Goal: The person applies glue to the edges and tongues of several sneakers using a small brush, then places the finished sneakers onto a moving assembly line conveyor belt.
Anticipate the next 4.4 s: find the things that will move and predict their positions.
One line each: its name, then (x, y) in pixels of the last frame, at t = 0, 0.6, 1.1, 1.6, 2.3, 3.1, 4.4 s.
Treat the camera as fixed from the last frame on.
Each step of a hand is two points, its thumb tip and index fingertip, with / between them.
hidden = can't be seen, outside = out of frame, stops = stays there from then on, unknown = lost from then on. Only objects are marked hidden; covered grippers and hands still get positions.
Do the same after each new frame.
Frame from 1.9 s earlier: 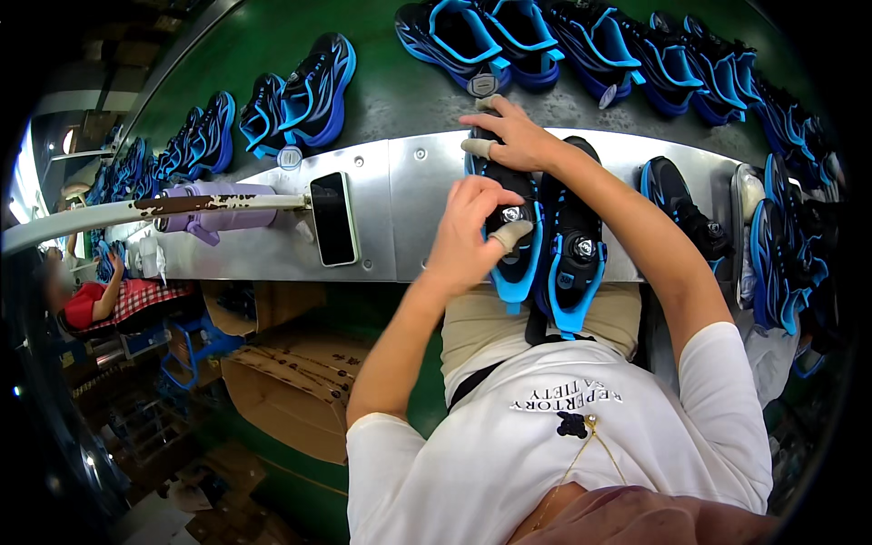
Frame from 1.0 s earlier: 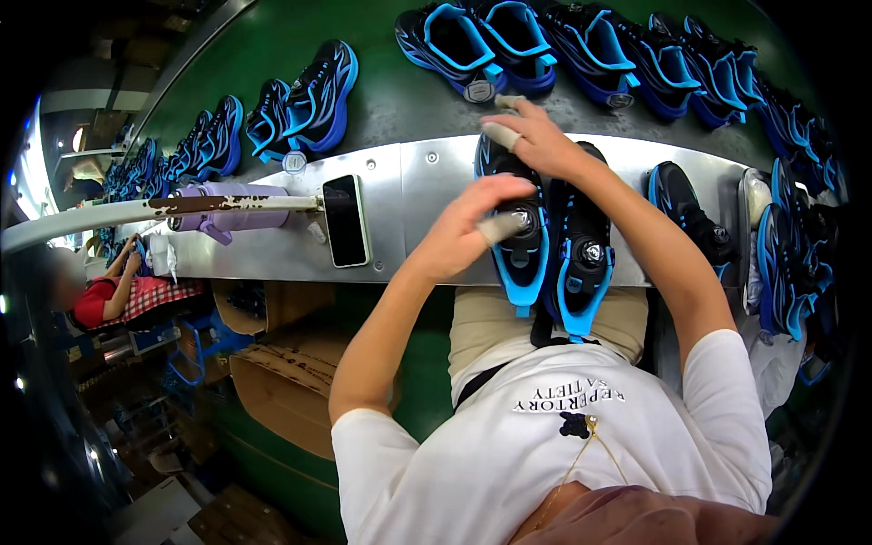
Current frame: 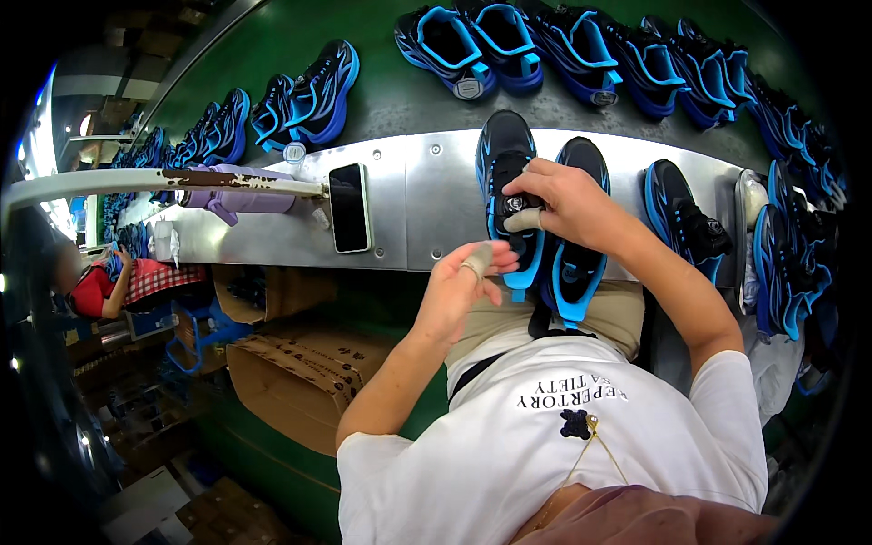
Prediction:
black and blue sneaker: (510, 198) (510, 198) (496, 169) (435, 174) stops
black and blue sneaker: (578, 229) (578, 229) (557, 223) (513, 193) (519, 199) (521, 202) (512, 192)
black and blue sneaker: (444, 50) (444, 50) (444, 50) (444, 50) (444, 50) (444, 50) (374, 42)
black and blue sneaker: (507, 45) (507, 45) (507, 45) (507, 45) (507, 45) (507, 45) (421, 10)
left hand: (490, 248)/(506, 251) (518, 268)/(519, 247) (523, 243)/(528, 188) (482, 257)/(482, 235) (498, 248)/(498, 235) (532, 207)/(504, 208) (531, 264)/(520, 199)
right hand: (521, 225)/(505, 191) (585, 184)/(578, 155) (598, 213)/(591, 183) (527, 227)/(497, 199) (551, 188)/(554, 148) (526, 226)/(516, 171) (411, 95)/(415, 50)

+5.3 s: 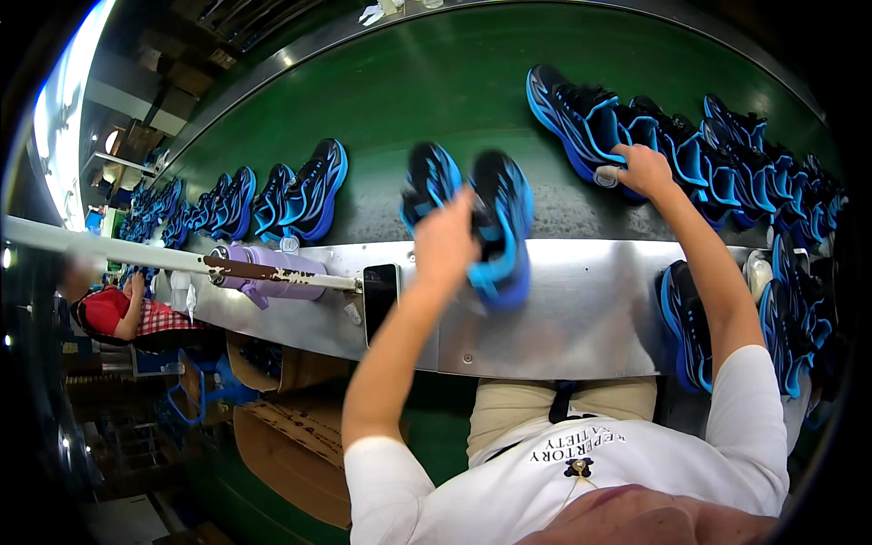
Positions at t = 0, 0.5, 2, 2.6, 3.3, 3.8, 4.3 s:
black and blue sneaker: (429, 191) (397, 180) stops
black and blue sneaker: (500, 225) (457, 182) stops
black and blue sneaker: (578, 125) (553, 263) (535, 332) (539, 325) (542, 329) stops
black and blue sneaker: (629, 139) (610, 245) (594, 338) (600, 337) stops
left hand: (466, 241)/(466, 192) (530, 250)/(519, 204) (559, 338)/(553, 326) (560, 344)/(559, 328) (558, 346)/(559, 330) (538, 357)/(559, 329) (556, 340)/(555, 325)
right hand: (602, 172)/(617, 154) (577, 334)/(596, 313) (604, 356)/(598, 336) (606, 360)/(597, 338) (609, 357)/(612, 336) (612, 368)/(605, 343) (611, 360)/(609, 337)

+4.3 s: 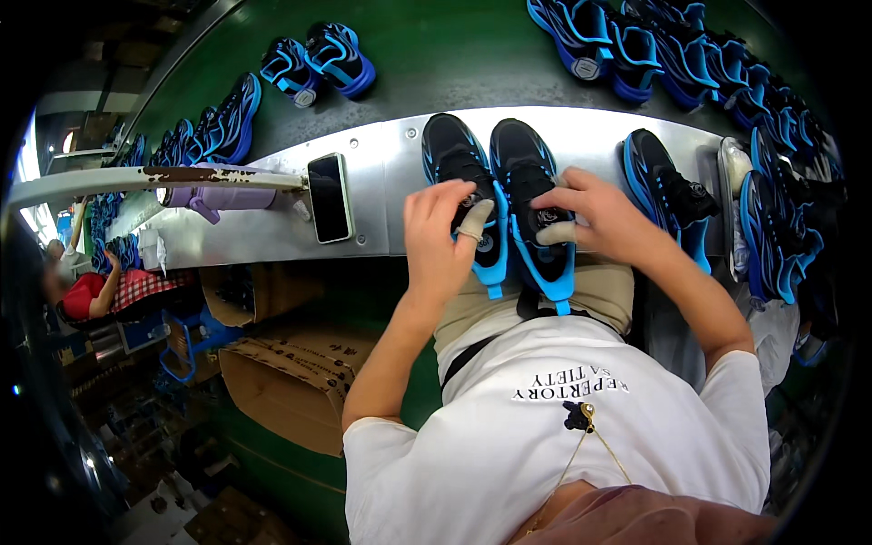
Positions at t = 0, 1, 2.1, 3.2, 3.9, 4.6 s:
left hand: (473, 205)/(470, 189) (545, 247)/(562, 241) (552, 266)/(550, 267) (549, 262)/(555, 246) (481, 214)/(479, 186) (479, 228)/(476, 180)
right hand: (552, 231)/(545, 204) (550, 228)/(540, 208) (568, 223)/(558, 158) (547, 238)/(536, 209) (449, 141)/(443, 110) (434, 148)/(431, 114)

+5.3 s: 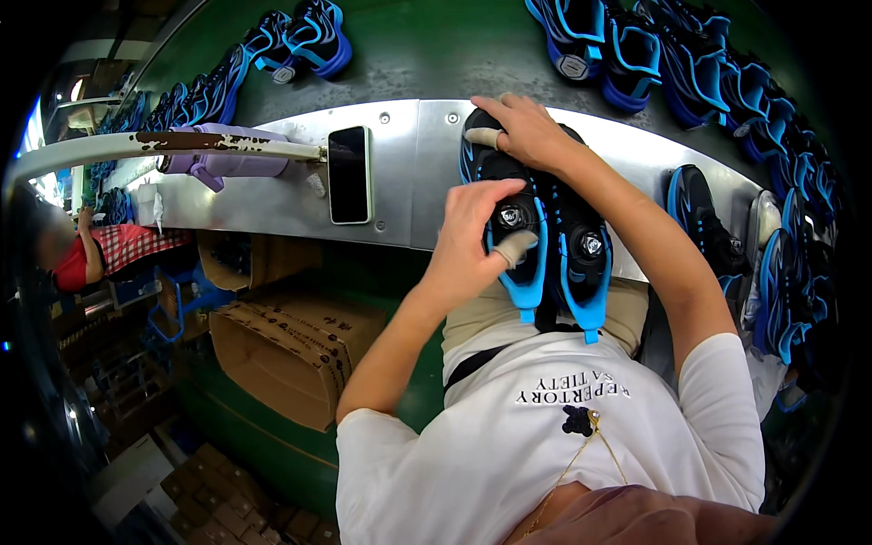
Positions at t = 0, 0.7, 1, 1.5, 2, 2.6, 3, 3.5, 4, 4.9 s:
black and blue sneaker: (507, 211) (502, 213) (503, 213) (501, 204) (403, 46) (339, 20) stops
black and blue sneaker: (580, 236) (580, 236) (580, 236) (572, 230) (482, 75) (415, 24) stops
black and blue sneaker: (570, 31) (570, 31) (570, 31) (570, 31) (570, 31) (542, 89) (543, 202) (542, 202) (545, 200) (549, 205)
black and blue sneaker: (629, 59) (629, 59) (629, 59) (629, 59) (629, 59) (610, 115) (612, 204) stops
left hand: (533, 246)/(520, 193) (525, 232)/(510, 206) (524, 228)/(511, 205) (542, 322)/(555, 285) (451, 102)/(444, 76) (567, 118)/(551, 102) (537, 272)/(526, 243) (526, 233)/(563, 211) (561, 250)/(577, 227) (567, 230)/(575, 213)
right hand: (476, 136)/(475, 101) (474, 135)/(473, 100) (475, 135)/(474, 99) (515, 110)/(507, 90) (610, 92)/(603, 75) (615, 142)/(618, 132) (634, 287)/(643, 236) (630, 239)/(612, 199) (617, 264)/(607, 227) (614, 244)/(616, 217)

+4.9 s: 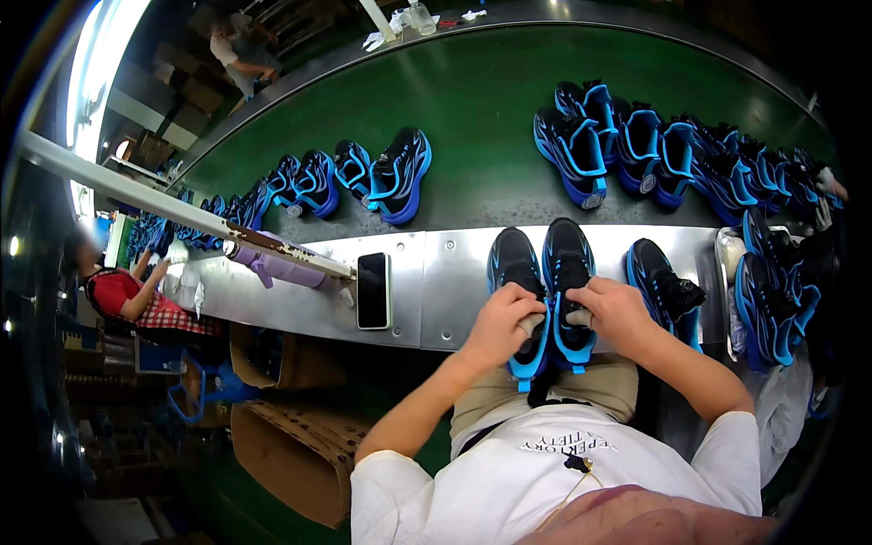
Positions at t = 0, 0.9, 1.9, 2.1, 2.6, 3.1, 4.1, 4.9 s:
black and blue sneaker: (570, 289) (573, 286) (581, 291) (580, 290) (583, 290) (577, 294) (585, 294) (593, 291)
left hand: (534, 317)/(538, 303) (577, 350)/(585, 344) (577, 329)/(588, 326) (579, 330)/(590, 326) (578, 328)/(588, 329) (571, 324)/(580, 333) (591, 305)/(565, 293) (581, 342)/(585, 336)
right hand: (575, 321)/(573, 298) (582, 320)/(576, 295) (585, 318)/(580, 293) (584, 320)/(579, 297) (587, 317)/(581, 293) (575, 289)/(565, 277) (577, 327)/(579, 270) (594, 319)/(587, 290)

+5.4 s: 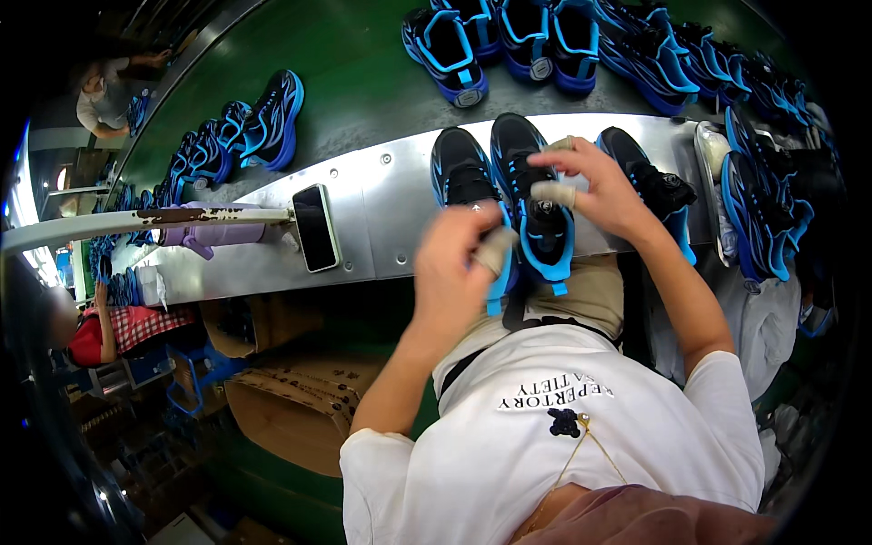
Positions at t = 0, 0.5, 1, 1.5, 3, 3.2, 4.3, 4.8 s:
black and blue sneaker: (470, 202) (477, 216) (479, 219) (480, 220) (485, 220) (480, 221) (262, 135) (262, 135)
black and blue sneaker: (444, 57) (444, 57) (444, 57) (444, 57) (444, 57) (444, 57) (394, 54) (444, 202)
black and blue sneaker: (470, 20) (470, 20) (470, 20) (470, 20) (470, 20) (470, 20) (404, 11) (463, 172)
left hand: (510, 246)/(515, 229) (495, 234)/(490, 202) (491, 237)/(486, 192) (498, 234)/(486, 196) (500, 242)/(501, 218) (501, 243)/(502, 220) (445, 88)/(425, 70) (492, 279)/(480, 261)
right hand: (542, 197)/(532, 169) (461, 154)/(452, 125) (453, 157)/(449, 127) (453, 154)/(449, 128) (461, 149)/(454, 126) (461, 149)/(453, 127) (444, 45)/(426, 19) (562, 245)/(528, 235)

